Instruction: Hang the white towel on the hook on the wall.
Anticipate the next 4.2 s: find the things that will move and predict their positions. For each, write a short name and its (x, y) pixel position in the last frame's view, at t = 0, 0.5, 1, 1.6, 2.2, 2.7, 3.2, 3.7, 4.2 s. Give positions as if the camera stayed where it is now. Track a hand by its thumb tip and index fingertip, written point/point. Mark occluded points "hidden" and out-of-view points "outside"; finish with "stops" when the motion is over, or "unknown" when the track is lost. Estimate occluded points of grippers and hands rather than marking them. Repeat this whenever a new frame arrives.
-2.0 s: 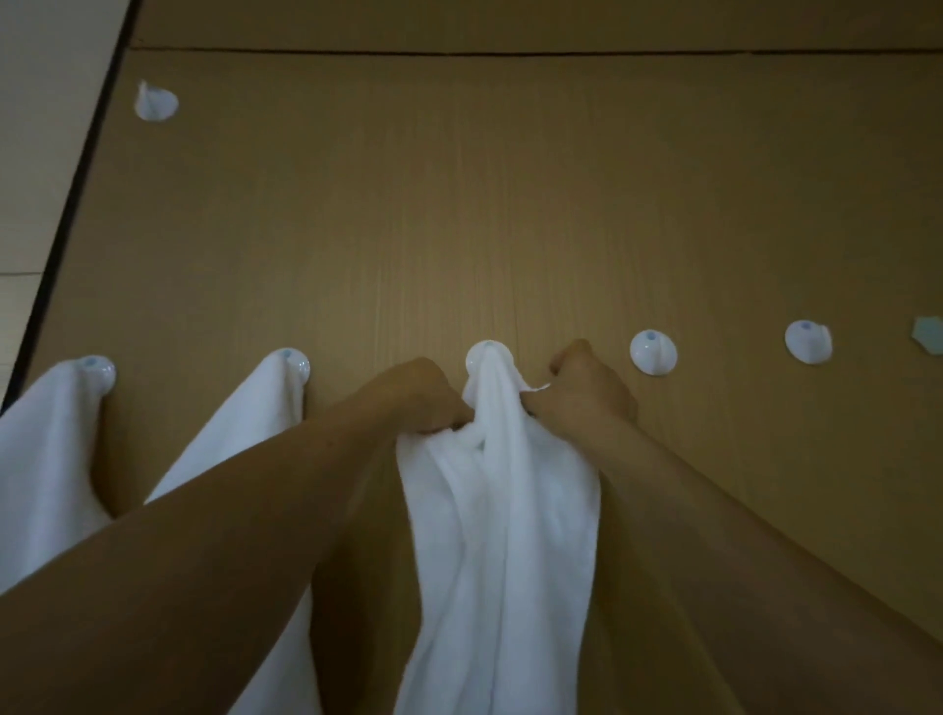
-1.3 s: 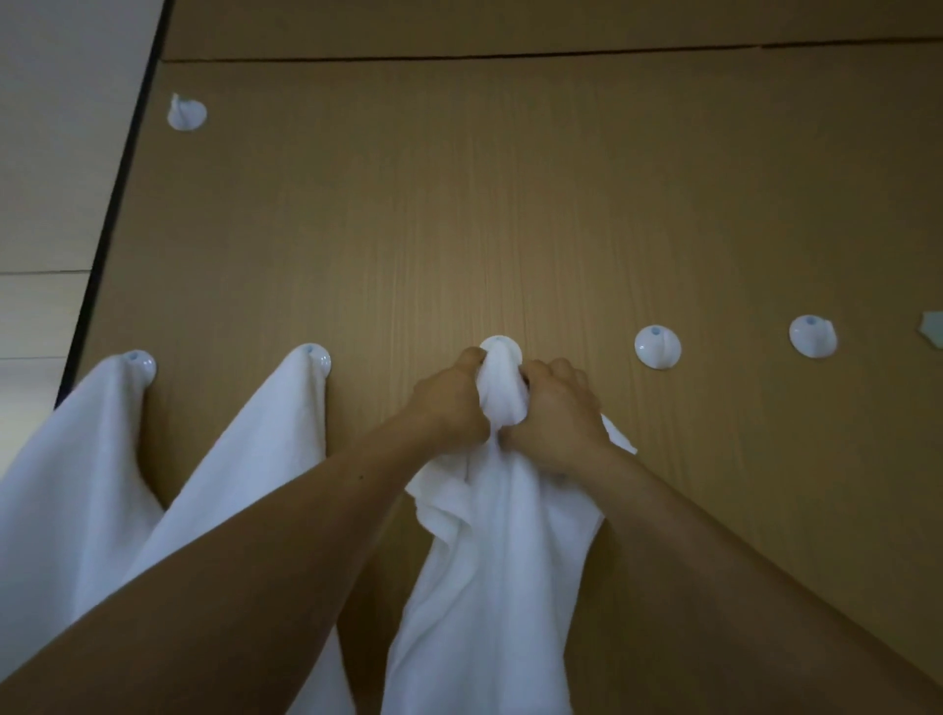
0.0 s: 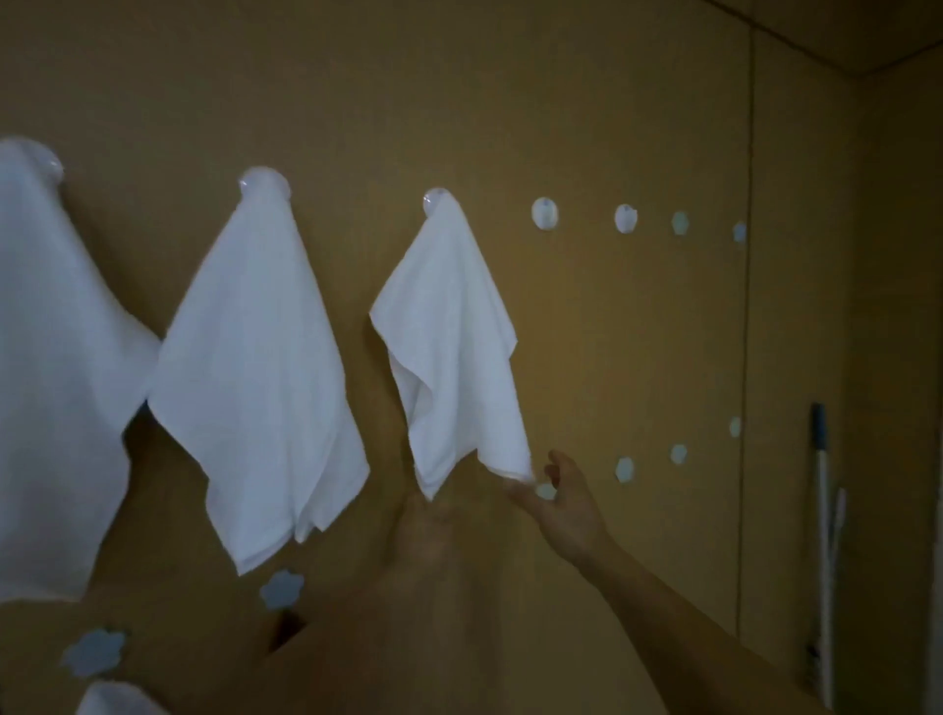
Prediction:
right hand: (503, 483)/(552, 452) outside unknown

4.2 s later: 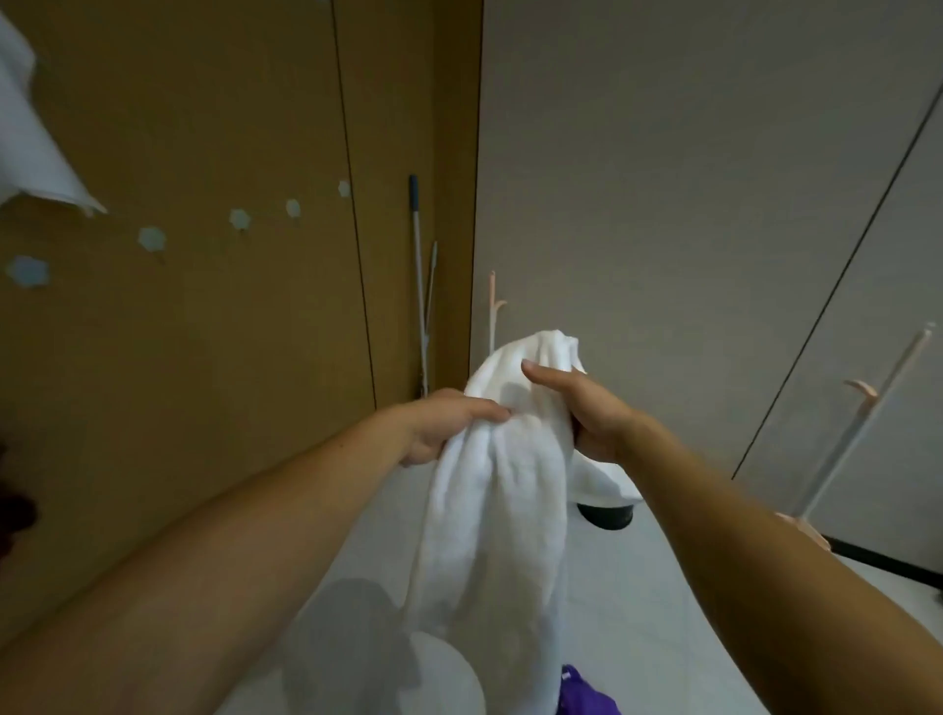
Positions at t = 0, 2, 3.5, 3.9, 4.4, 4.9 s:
white towel: (501, 509) (249, 421) (243, 405) (269, 365) (251, 330) (191, 197)
left hand: (517, 419)/(512, 423) (72, 360)/(77, 364) (67, 350)/(55, 362) (108, 286)/(96, 291) (205, 224)/(181, 228) (107, 67)/(117, 85)
right hand: (519, 368)/(513, 378) (358, 333)/(361, 331) (327, 306)/(335, 312) (342, 264)/(339, 256) (263, 218)/(271, 229) (174, 89)/(192, 104)

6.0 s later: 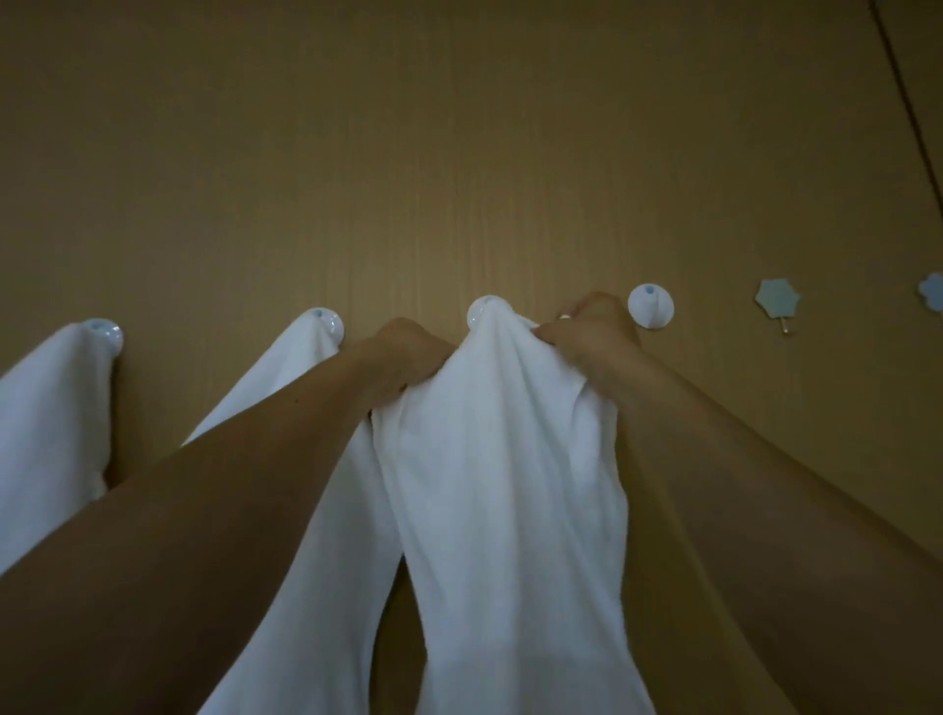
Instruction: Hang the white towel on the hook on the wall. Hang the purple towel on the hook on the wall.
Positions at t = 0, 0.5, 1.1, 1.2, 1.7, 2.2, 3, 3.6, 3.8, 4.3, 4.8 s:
white towel: (508, 516) (494, 531) (503, 546) (500, 549) (530, 558) (525, 562) (457, 553) stops
left hand: (471, 350)/(435, 374) (490, 336)/(480, 350) (514, 394)/(498, 383) (501, 407)/(491, 388) (521, 476)/(507, 457) (540, 622)/(508, 573) unknown
right hand: (535, 332)/(553, 336) (499, 345)/(500, 345) (503, 359)/(511, 404) (516, 404)/(503, 401) (535, 465)/(550, 486) (610, 593)/(604, 602) unknown

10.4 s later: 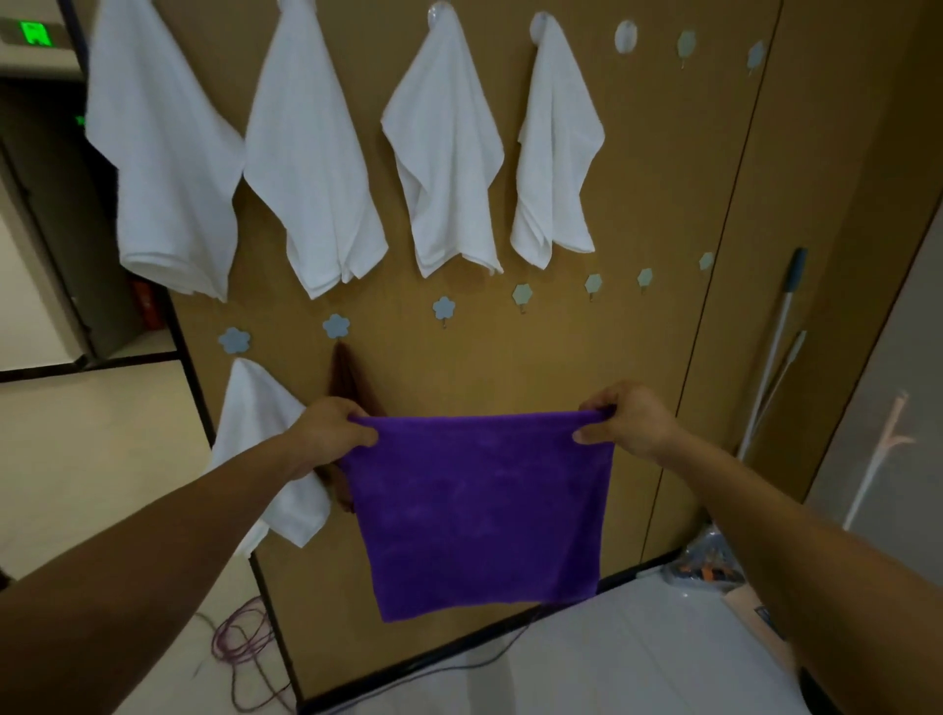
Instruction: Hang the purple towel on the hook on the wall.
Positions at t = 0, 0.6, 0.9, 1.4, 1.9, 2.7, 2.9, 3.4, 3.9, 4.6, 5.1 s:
purple towel: (483, 509) (451, 449) (436, 418) (458, 384) (455, 374) (456, 389) (455, 393) stops
left hand: (378, 436)/(376, 429) (355, 359)/(377, 359) (398, 340)/(401, 358) (435, 335)/(432, 341) (422, 332)/(418, 354) (447, 367)/(434, 349) (445, 398)/(437, 378) (423, 426)/(410, 400) (439, 388)/(432, 375) (493, 523)/(488, 508) outside
right hand: (573, 439)/(576, 424) (516, 362)/(506, 347) (458, 378)/(462, 364) (470, 332)/(470, 336) (456, 324)/(464, 334) (454, 365)/(453, 351) (463, 380)/(457, 362) (487, 403)/(483, 396) (457, 385)/(457, 368) (562, 547)/(584, 526) outside

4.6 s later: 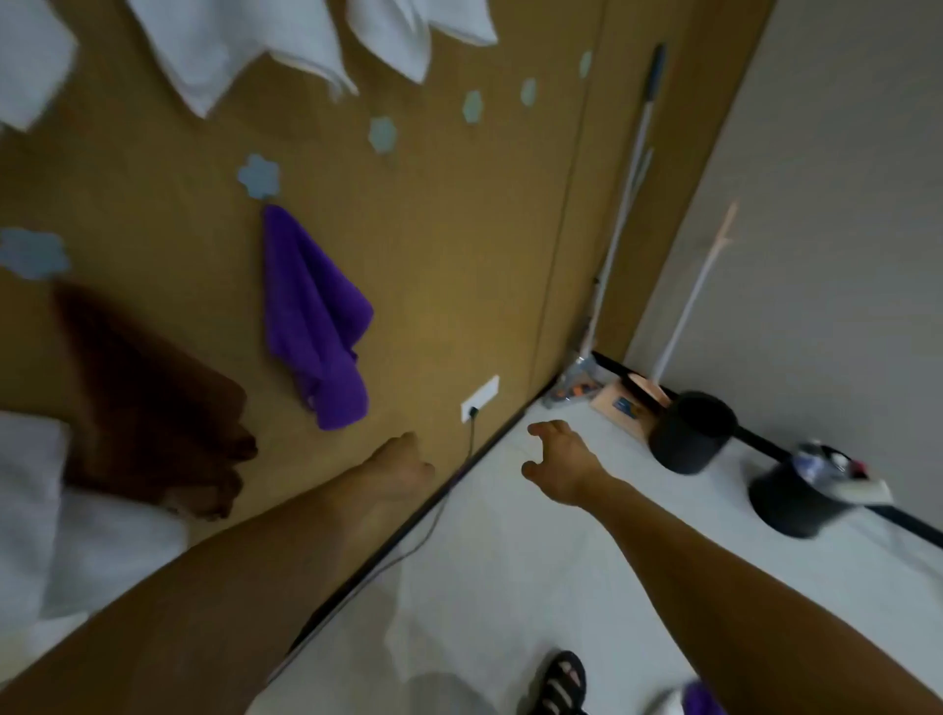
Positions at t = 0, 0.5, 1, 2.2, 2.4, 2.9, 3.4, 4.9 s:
purple towel: hidden outside outside outside outside (905, 513) (762, 382) (667, 282)
left hand: (429, 463)/(411, 443) (714, 597)/(695, 550) outside/(706, 708) outside (817, 700)/(810, 686) (828, 485)/(811, 487) (806, 170)/(804, 214) (526, 175)/(533, 173)
right hand: (522, 463)/(532, 425) (833, 669)/(832, 636) outside outside (876, 673)/(899, 703) outside (757, 337)/(728, 338) (765, 166)/(741, 177)

